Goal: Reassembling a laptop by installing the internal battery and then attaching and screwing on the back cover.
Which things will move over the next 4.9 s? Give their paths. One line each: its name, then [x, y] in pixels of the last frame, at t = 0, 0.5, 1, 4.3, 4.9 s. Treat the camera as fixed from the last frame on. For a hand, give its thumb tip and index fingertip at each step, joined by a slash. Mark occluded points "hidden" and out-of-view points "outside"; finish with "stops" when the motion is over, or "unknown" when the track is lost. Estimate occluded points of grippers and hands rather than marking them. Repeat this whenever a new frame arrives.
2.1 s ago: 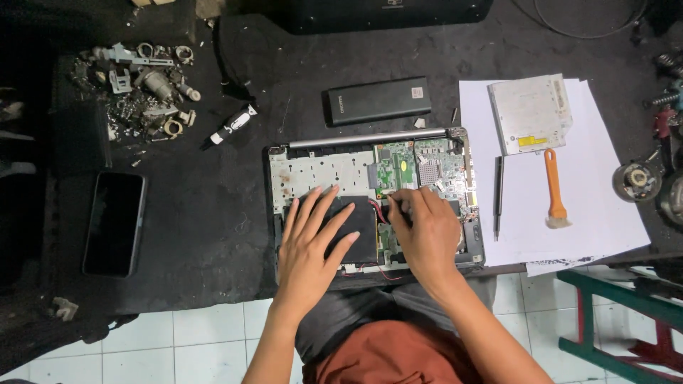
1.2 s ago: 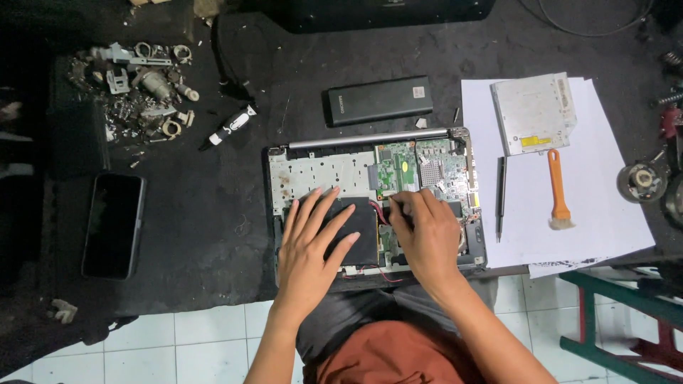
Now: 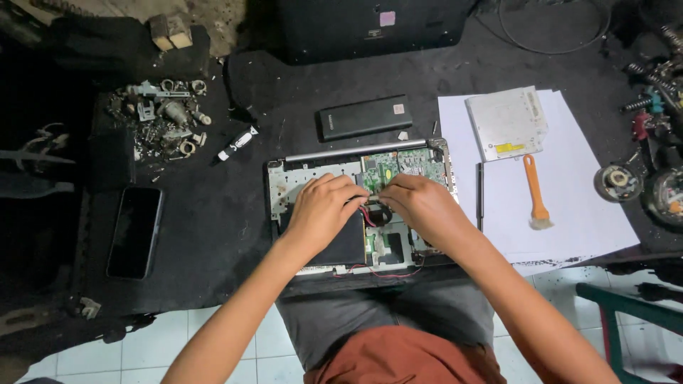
black laptop back cover: [374, 28] [374, 28] [374, 28] [201, 241] [200, 194]
left hand: [362, 201]/[364, 197] [361, 203]/[360, 202] [362, 202]/[362, 200] [150, 327]/[163, 295] [168, 279]/[164, 271]
right hand: [387, 197]/[385, 198] [391, 201]/[386, 201] [388, 202]/[382, 201] [426, 77]/[427, 76] [436, 188]/[436, 176]

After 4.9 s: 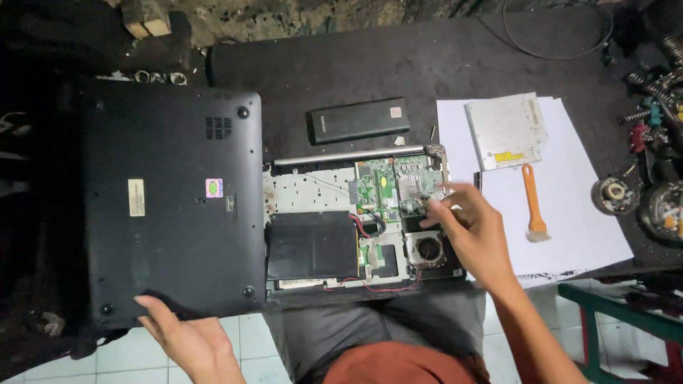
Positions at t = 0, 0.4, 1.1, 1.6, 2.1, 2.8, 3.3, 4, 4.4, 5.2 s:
black laptop back cover: [174, 201] [187, 200] stops
left hand: [136, 301]/[133, 287] [142, 289]/[134, 278] stops
right hand: [432, 201]/[432, 186] [418, 193]/[415, 184] [416, 210]/[413, 208] [416, 217]/[411, 212] [408, 221]/[406, 216] [408, 220]/[405, 217] [407, 219]/[404, 215] [402, 219]/[405, 221] [408, 217]/[402, 214] [414, 219]/[401, 216]

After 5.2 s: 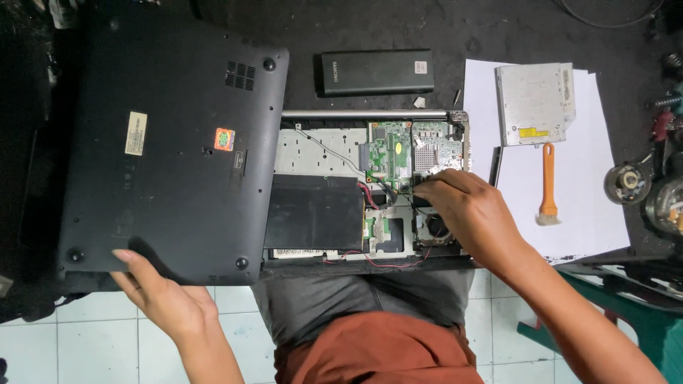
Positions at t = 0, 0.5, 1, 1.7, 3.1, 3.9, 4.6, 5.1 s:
right hand: [431, 194]/[417, 189] [439, 193]/[422, 190] [432, 197]/[414, 189] [423, 194]/[415, 186] [418, 194]/[418, 194] [447, 156]/[441, 167] [425, 144]/[436, 146] [445, 148]/[442, 144]

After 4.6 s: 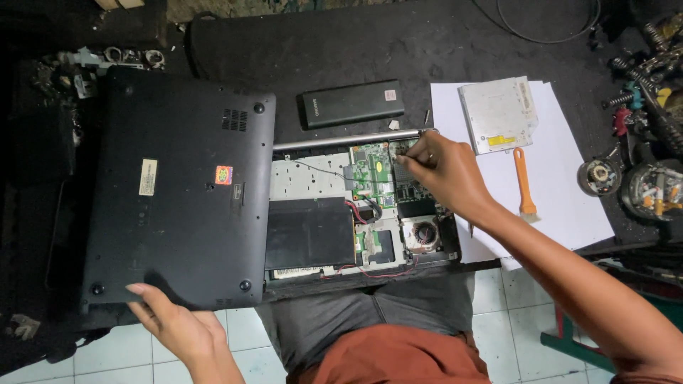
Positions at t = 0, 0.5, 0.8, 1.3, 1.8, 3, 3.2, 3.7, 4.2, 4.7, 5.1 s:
black laptop back cover: [180, 189] [181, 187] [180, 187] [180, 188] [179, 195] [504, 139] [508, 157] [523, 161] [511, 165] [515, 173] [378, 227]
left hand: [131, 287]/[125, 274] [129, 288]/[125, 273] [129, 288]/[129, 270] [129, 289]/[128, 289] [112, 315]/[120, 273] [416, 290]/[404, 262] [409, 271]/[401, 261] [381, 236]/[387, 214] [370, 237]/[380, 226] [332, 238]/[337, 223] [294, 294]/[249, 250]
right hand: [401, 161]/[410, 161] [419, 163]/[416, 160] [423, 159]/[427, 151] [423, 175]/[430, 159] [464, 191]/[461, 191] [586, 232]/[592, 197] [589, 249]/[592, 214] [608, 257]/[610, 222] [601, 255]/[601, 217] [593, 262]/[599, 229] [477, 263]/[485, 239]

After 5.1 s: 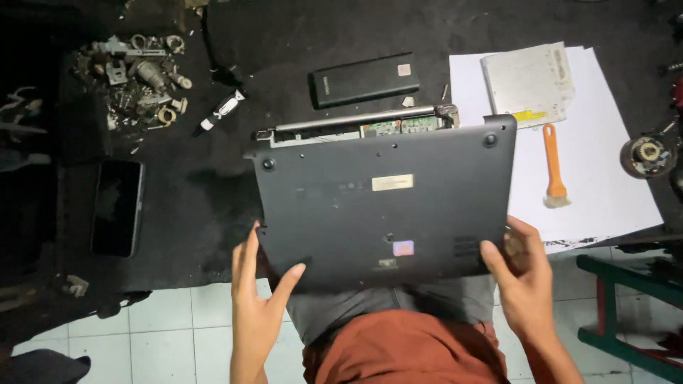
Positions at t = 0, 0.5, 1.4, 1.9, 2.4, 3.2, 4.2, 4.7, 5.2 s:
black laptop back cover: [384, 206] [368, 184] [363, 184] [367, 230] [365, 229] [364, 230] [367, 226] [369, 209] [371, 204]
laptop body: [361, 187] [361, 187] [369, 183] [374, 225] [373, 223] [369, 228] [377, 223] [378, 206] [375, 202]
left hand: [297, 268]/[257, 226] [291, 234]/[254, 198] [280, 256]/[260, 235] [261, 296]/[260, 290] [265, 285]/[279, 285] [272, 296]/[262, 284] [252, 280]/[251, 258] [241, 215]/[239, 213] [266, 222]/[260, 228]
right hand: [489, 247]/[501, 222] [460, 218]/[474, 195] [468, 231]/[474, 215] [478, 277]/[475, 269] [470, 269]/[452, 276] [475, 212]/[478, 219] [476, 158]/[468, 134] [459, 146]/[460, 124] [490, 170]/[503, 178]

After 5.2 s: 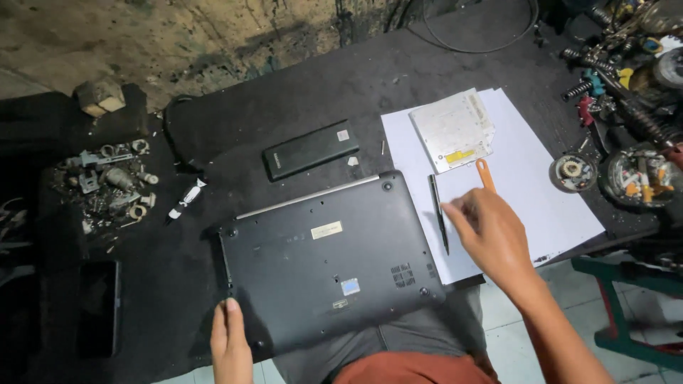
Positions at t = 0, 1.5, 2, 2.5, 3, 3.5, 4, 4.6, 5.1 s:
black laptop back cover: [330, 261] [340, 251] stops
laptop body: [330, 261] [340, 251] stops
slim black screwdriver: [439, 212] [436, 142] [444, 139] [434, 129] [440, 114] [424, 132] [471, 174] [480, 230] [492, 229]
right hand: [430, 211]/[447, 215] [414, 158]/[468, 129] [413, 159]/[470, 129] [410, 160]/[466, 126] [418, 156]/[467, 127] [417, 158]/[466, 127] [459, 182]/[532, 154] [449, 241]/[507, 214] [460, 239]/[513, 212]

